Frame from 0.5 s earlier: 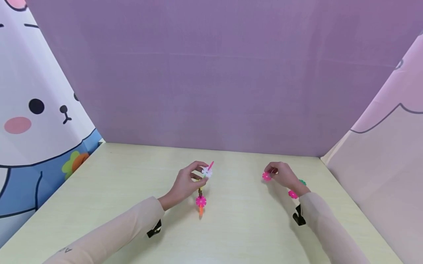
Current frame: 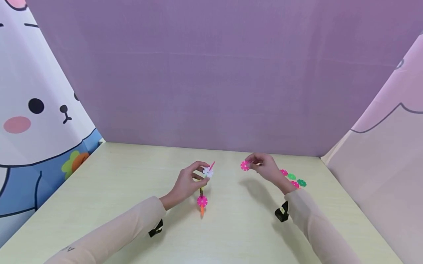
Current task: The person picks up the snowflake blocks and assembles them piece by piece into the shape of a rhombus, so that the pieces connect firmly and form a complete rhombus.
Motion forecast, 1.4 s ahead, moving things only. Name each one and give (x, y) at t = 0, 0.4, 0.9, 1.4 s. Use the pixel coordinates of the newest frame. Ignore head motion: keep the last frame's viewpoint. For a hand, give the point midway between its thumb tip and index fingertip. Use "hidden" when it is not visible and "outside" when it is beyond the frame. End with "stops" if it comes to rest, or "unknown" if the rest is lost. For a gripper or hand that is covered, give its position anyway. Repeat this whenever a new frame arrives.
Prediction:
pink snowflake block: (245, 166) (229, 158) (221, 157) (221, 157)
right hand: (246, 164) (229, 155) (221, 154) (220, 154)

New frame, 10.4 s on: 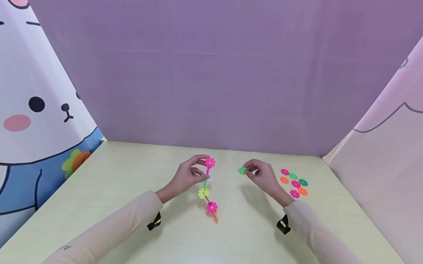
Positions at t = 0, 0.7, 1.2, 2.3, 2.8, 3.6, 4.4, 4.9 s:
multicolored snowflake block chain: (204, 193) (205, 193) (207, 193) (212, 194) (213, 195) (213, 195) (220, 194) (221, 194)
pink snowflake block: (210, 163) (211, 162) (212, 162) (209, 163) (210, 164) (210, 164) (208, 168) (206, 171)
light green snowflake block: (242, 170) (221, 170) (218, 168) (215, 169) (216, 169) (216, 169) (215, 172) (214, 173)
right hand: (243, 171) (222, 172) (219, 170) (217, 171) (217, 172) (215, 170) (214, 173) (216, 174)

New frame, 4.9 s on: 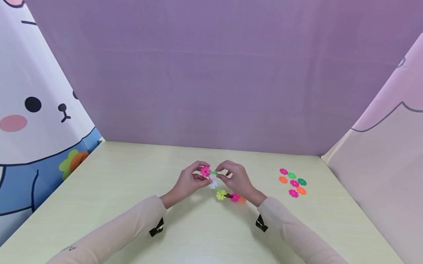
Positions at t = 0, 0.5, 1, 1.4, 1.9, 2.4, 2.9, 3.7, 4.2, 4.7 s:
pink snowflake block: (206, 172) (201, 175) (199, 177) stops
orange snowflake block: (283, 180) (283, 180) (283, 180) (283, 180) (284, 179) (283, 178) (282, 180) (258, 177) (234, 179) (219, 178)
left hand: (209, 175) (205, 177) (204, 180) stops
right hand: (215, 174) (239, 174) (266, 176) (279, 179) (281, 182) (281, 181) (285, 181) (259, 177) (235, 179) (221, 178)

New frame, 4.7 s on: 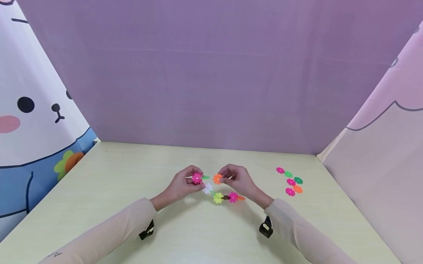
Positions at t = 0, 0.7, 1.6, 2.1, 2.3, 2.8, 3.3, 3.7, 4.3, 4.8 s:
right hand: (219, 178) (214, 177) (213, 177) (212, 179) (212, 179) (211, 178) (209, 178) (212, 177) (242, 179) (273, 183)

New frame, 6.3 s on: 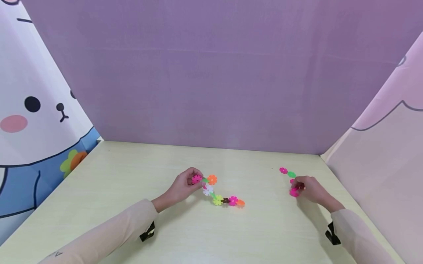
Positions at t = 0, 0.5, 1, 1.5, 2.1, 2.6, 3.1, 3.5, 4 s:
magenta snowflake block: (294, 192) (279, 183) (259, 180) (237, 181) (224, 181) (223, 181) stops
left hand: (202, 181) (203, 181) (204, 181) (205, 181) (204, 181) (205, 181) (208, 181) stops
right hand: (295, 191) (280, 183) (259, 181) (238, 182) (225, 183) (223, 182) (222, 183) stops

